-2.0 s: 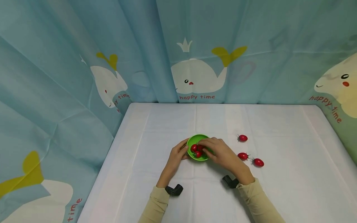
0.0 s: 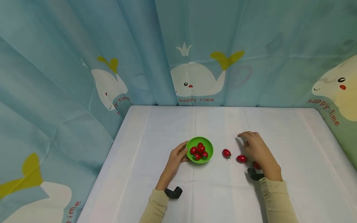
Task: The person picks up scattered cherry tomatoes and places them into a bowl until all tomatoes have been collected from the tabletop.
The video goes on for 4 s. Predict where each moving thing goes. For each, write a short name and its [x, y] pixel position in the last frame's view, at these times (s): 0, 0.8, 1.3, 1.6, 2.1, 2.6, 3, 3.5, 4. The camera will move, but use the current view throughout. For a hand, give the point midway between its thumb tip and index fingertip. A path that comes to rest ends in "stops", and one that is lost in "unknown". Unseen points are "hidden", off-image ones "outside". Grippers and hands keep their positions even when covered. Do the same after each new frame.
red cherry tomato: hidden [251, 141] [252, 140] [246, 139] [237, 140] [230, 141] [226, 143] [221, 145] [217, 148]
right hand: [243, 140] [248, 144] [246, 143] [242, 142] [234, 142] [227, 144] [222, 146] [218, 148] [214, 151]

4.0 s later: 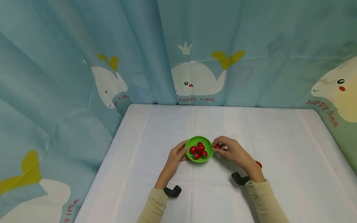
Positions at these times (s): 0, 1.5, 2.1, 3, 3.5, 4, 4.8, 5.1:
red cherry tomato: [217, 147] [208, 150] stops
right hand: [214, 150] [203, 155] [202, 155] [206, 151] [217, 145] [226, 144] [230, 148] [229, 149]

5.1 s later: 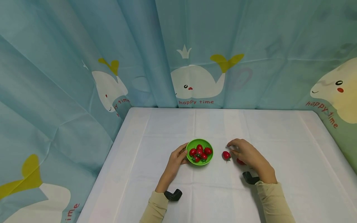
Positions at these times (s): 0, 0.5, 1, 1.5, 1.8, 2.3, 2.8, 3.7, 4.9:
red cherry tomato: [226, 155] [226, 155] [226, 155] [225, 157] [224, 157] [222, 157] [223, 151] [217, 145] [203, 148]
right hand: [230, 151] [230, 151] [229, 152] [224, 154] [221, 157] [219, 159] [220, 155] [214, 147] [201, 149]

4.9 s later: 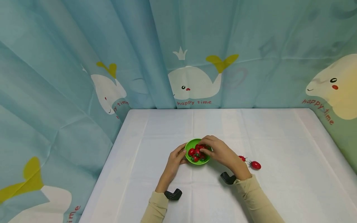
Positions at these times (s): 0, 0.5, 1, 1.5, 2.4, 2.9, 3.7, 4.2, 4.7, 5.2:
red cherry tomato: [255, 165] [255, 165] [255, 165] [255, 165] [255, 165] [255, 166] [247, 163] [233, 158] [220, 151] [207, 149]
left hand: [188, 147] [188, 147] [175, 146] [163, 150] [169, 154] [176, 151] [184, 148] [185, 148] stops
right hand: [199, 149] [212, 147] [249, 142] [264, 152] [250, 163] [248, 166] [241, 165] [228, 160] [214, 153] [201, 152]

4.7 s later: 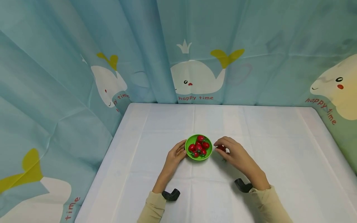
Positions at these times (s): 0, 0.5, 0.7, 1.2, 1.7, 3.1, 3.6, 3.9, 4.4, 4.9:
red cherry tomato: [221, 149] [208, 146] [205, 146] [205, 148] [207, 148] stops
red cherry tomato: [240, 158] [240, 158] [240, 158] [240, 158] [240, 158] [240, 158] [236, 161] [235, 160] [230, 159] [226, 157]
right hand: [215, 150] [202, 149] [200, 149] [200, 152] [203, 151] [234, 159] [235, 162] [234, 162] [229, 160] [224, 159]

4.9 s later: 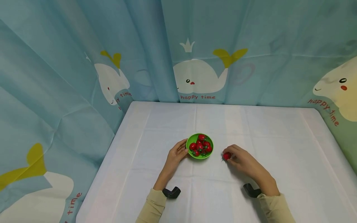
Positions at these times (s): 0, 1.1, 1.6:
red cherry tomato: [227, 156] [204, 138] hidden
right hand: [226, 158] [202, 141] unknown

